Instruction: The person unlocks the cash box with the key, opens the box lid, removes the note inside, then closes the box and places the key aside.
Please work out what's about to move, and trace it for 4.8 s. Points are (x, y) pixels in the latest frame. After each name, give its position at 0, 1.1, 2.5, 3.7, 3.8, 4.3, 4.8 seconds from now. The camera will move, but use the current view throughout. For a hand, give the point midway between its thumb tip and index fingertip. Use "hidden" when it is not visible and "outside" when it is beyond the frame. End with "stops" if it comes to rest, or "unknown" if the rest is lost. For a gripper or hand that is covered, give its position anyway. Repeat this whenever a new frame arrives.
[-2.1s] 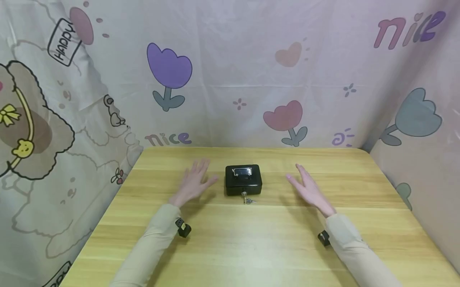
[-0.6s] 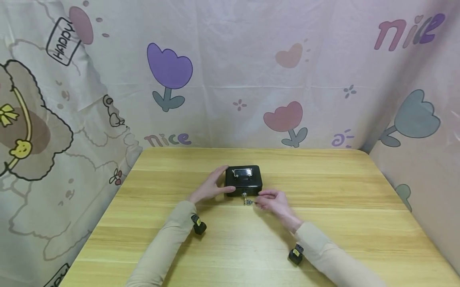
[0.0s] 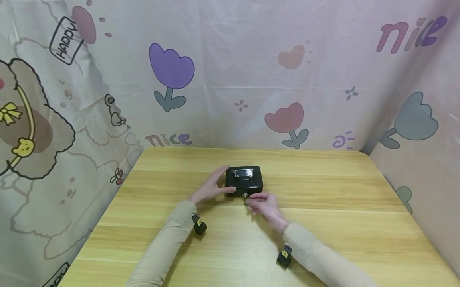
right hand: (244, 202) (243, 202) (249, 195) (256, 180) stops

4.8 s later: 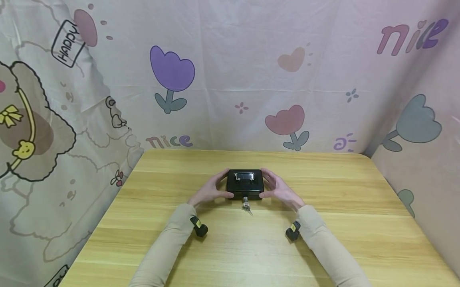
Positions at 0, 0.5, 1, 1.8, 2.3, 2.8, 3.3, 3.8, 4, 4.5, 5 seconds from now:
left hand: (226, 183) (226, 181) (225, 176) (224, 169) (225, 169) (222, 166) (223, 167) (223, 167) (222, 168) (222, 168) (226, 176)
right hand: (257, 183) (257, 182) (258, 177) (260, 172) (259, 168) stops

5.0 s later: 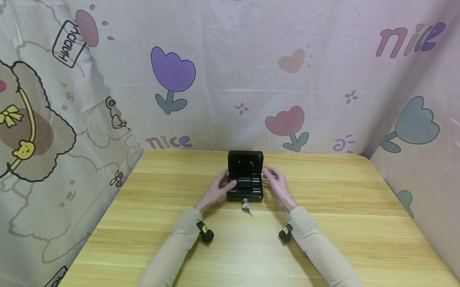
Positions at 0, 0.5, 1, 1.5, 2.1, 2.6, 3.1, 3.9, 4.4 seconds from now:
black coin tray: (245, 187) (245, 187) (245, 187) (245, 187) (245, 187) (244, 187) (244, 186) (246, 182) (257, 180)
left hand: (226, 176) (229, 187) stops
right hand: (261, 169) (253, 175) (245, 183) (240, 186) (238, 189) (239, 189) (239, 189) (242, 184) (252, 183)

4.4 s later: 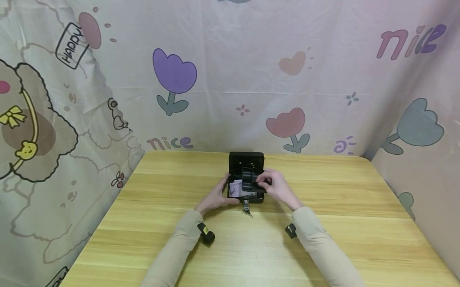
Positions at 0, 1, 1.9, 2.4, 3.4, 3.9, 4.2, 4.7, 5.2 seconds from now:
black coin tray: (257, 181) (280, 182) (286, 185) (285, 183) stops
right hand: (253, 185) (276, 186) (283, 188) (282, 187) (279, 181) (273, 180) (267, 180) (253, 180) (246, 183)

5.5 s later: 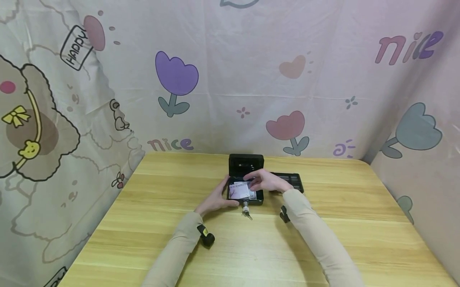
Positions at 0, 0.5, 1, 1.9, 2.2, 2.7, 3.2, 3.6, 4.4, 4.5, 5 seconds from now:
folded pink-purple banknote: (239, 191) (239, 191) (239, 191) (242, 185) (248, 183) (266, 188) (277, 196) (281, 201) (283, 206) stops
right hand: (243, 186) (237, 185) (232, 187) (236, 181) (241, 178) (261, 183) (272, 192) (276, 197) (279, 202) stops

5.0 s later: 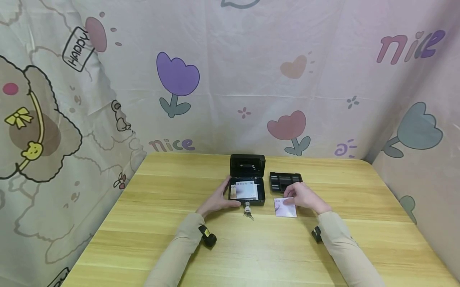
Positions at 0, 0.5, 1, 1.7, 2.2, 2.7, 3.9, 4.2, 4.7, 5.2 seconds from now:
right hand: (281, 203) (282, 201) (284, 197) (278, 192) (267, 189) (257, 185) (248, 186) stops

